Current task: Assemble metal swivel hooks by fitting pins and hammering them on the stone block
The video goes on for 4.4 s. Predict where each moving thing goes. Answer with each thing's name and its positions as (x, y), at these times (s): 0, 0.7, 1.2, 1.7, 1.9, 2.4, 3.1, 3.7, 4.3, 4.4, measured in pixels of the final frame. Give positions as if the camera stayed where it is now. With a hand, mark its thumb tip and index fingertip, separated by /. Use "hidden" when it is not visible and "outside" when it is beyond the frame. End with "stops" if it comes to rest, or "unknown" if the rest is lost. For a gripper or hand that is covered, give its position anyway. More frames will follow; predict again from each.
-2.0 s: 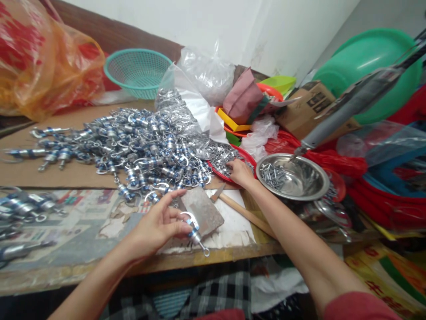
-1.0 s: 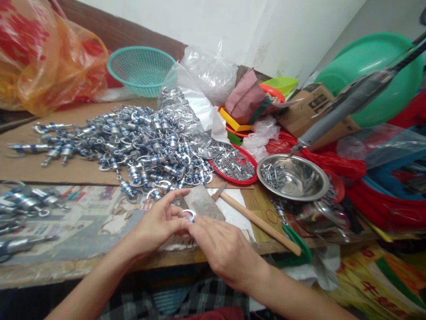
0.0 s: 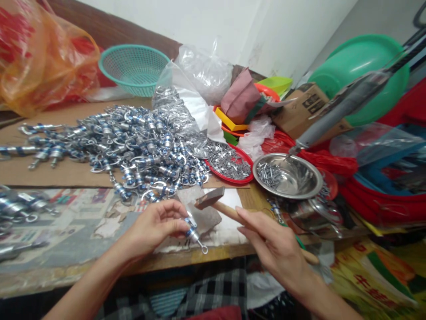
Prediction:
silver and blue swivel hook: (192, 232) (192, 232) (194, 226) (200, 222) (200, 220) (194, 223) (198, 227) (193, 232) stops
left hand: (194, 225)/(187, 218) (194, 225)/(179, 210) (190, 218)/(190, 218) (190, 222)/(198, 218) (192, 221)/(196, 207) (192, 223)/(200, 220) (194, 225)/(196, 217) (193, 227)/(188, 197) stops
right hand: (246, 229)/(235, 212) (250, 241)/(230, 221) (237, 207)/(232, 201) (227, 165)/(224, 165) (225, 171)/(222, 170) (201, 221)/(196, 227) (204, 233)/(195, 229) (237, 172)/(230, 168) (196, 220)/(194, 226) (191, 221)/(189, 225)

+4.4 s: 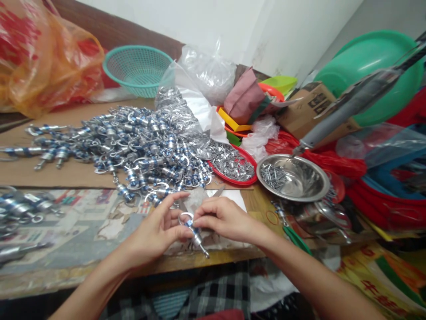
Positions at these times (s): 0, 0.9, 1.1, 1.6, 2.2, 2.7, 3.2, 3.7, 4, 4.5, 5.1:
wooden-handled hammer: (220, 191) (254, 213) (244, 241) (243, 213) (250, 220) stops
silver and blue swivel hook: (194, 234) (195, 235) (194, 236) (197, 236) (196, 230) (197, 223) (198, 225) (196, 228) stops
left hand: (195, 230)/(189, 197) (193, 230)/(189, 197) (194, 230)/(189, 197) (194, 230)/(192, 229) (188, 227)/(194, 227) (195, 225)/(196, 204) (194, 221)/(195, 224) (195, 226)/(194, 219) (196, 229)/(188, 201) stops
right hand: (193, 224)/(192, 227) (253, 222)/(246, 204) (252, 246)/(229, 226) (233, 208)/(227, 199) (233, 165)/(229, 166) (203, 218)/(197, 217) (211, 238)/(199, 233) (210, 238)/(195, 236) (224, 185)/(217, 182) (232, 171)/(230, 169) (207, 219)/(195, 225)

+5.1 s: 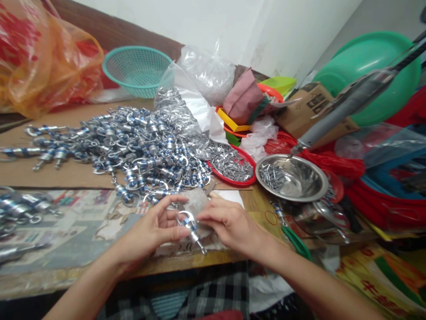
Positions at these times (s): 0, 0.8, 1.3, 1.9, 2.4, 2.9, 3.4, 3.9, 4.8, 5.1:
wooden-handled hammer: (214, 194) (214, 194) (237, 214) (237, 225) (238, 212) (252, 224) stops
silver and blue swivel hook: (123, 193) (123, 193) (123, 193) (123, 193) (123, 193) (124, 198) (191, 211) (191, 216) (193, 228) (190, 234)
right hand: (206, 220)/(194, 225) (191, 223)/(189, 221) (231, 215)/(229, 207) (244, 243)/(226, 218) (238, 207)/(233, 203) (229, 168)/(227, 169) (197, 207)/(201, 197) (199, 217)/(205, 206) (207, 242)/(194, 237) (202, 236)/(190, 233)

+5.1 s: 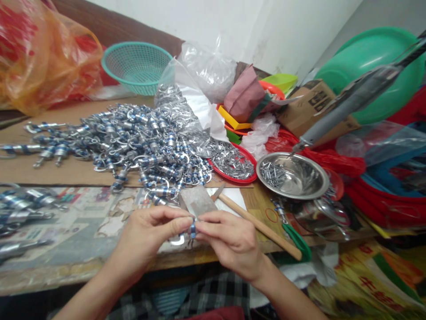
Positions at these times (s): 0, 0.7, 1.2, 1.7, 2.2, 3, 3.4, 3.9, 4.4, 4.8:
wooden-handled hammer: (253, 220) (253, 220) (253, 220) (253, 220) (253, 220) (250, 210) (239, 223) (253, 220) stops
silver and blue swivel hook: (192, 230) (193, 230) (192, 229) (189, 228) (187, 224) (192, 229) (191, 230) (198, 224) (201, 223) (200, 221)
left hand: (192, 220)/(192, 224) (193, 218)/(186, 192) (191, 221)/(188, 193) (192, 220)/(190, 193) (192, 220)/(189, 203) (191, 223)/(179, 208) (191, 222)/(179, 206) (192, 219)/(193, 220) (193, 221)/(194, 215) (195, 220)/(196, 204)
right hand: (203, 232)/(192, 230) (236, 174)/(230, 172) (221, 175)/(219, 173) (197, 221)/(188, 220) (201, 231)/(188, 228) (246, 215)/(241, 197) (238, 230)/(216, 209) (237, 182)/(231, 180) (236, 168)/(234, 166) (200, 215)/(197, 219)

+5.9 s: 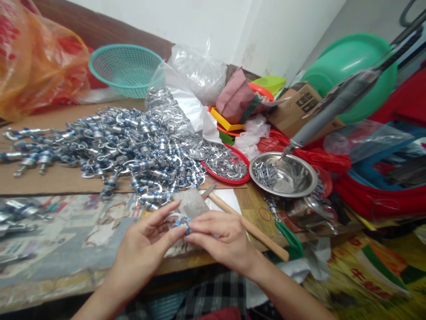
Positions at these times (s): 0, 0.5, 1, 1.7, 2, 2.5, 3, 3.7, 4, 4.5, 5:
wooden-handled hammer: (244, 221) (244, 221) (244, 221) (244, 221) (236, 216) (233, 231) (231, 240) (233, 241) (230, 243) (241, 215) (254, 227)
silver and blue swivel hook: (184, 227) (186, 232) (185, 232) (184, 235) (186, 234) (185, 233) (184, 235) (185, 233) (184, 235) (171, 215) (179, 212)
left hand: (188, 227)/(180, 204) (186, 223)/(181, 194) (184, 225)/(182, 194) (186, 224)/(183, 195) (186, 226)/(183, 196) (185, 225)/(182, 196) (185, 225)/(181, 195) (184, 226)/(182, 195) (184, 225)/(182, 195) (168, 207)/(165, 209) (173, 206)/(170, 206)
right hand: (190, 233)/(184, 231) (229, 177)/(224, 173) (193, 213)/(189, 220) (199, 228)/(182, 222) (225, 208)/(226, 205) (236, 237)/(216, 217) (236, 245)/(211, 224) (237, 240)/(214, 216) (232, 240)/(209, 217) (230, 214)/(227, 196) (192, 233)/(196, 197)

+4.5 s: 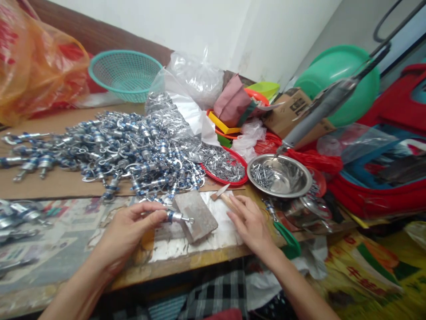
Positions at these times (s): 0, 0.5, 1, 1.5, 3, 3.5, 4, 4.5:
wooden-handled hammer: (241, 215) (253, 226) stops
grey stone block: (196, 216) (195, 206) (199, 203) stops
silver and blue swivel hook: (173, 216) (181, 213) (199, 219) (197, 222) (198, 232) (198, 226) (194, 231) (193, 230)
left hand: (170, 208)/(167, 211) (176, 207)/(172, 207) (194, 216)/(194, 213) (192, 219)/(186, 196) (192, 224)/(194, 228) (193, 222)/(196, 226) (189, 224)/(192, 230) (191, 220)/(190, 219)
right hand: (230, 215)/(227, 197) (193, 234)/(197, 198) (223, 168)/(224, 164) (199, 202)/(199, 191) (212, 247)/(194, 245) (213, 240)/(196, 235) (209, 237)/(192, 241) (198, 236)/(192, 231)

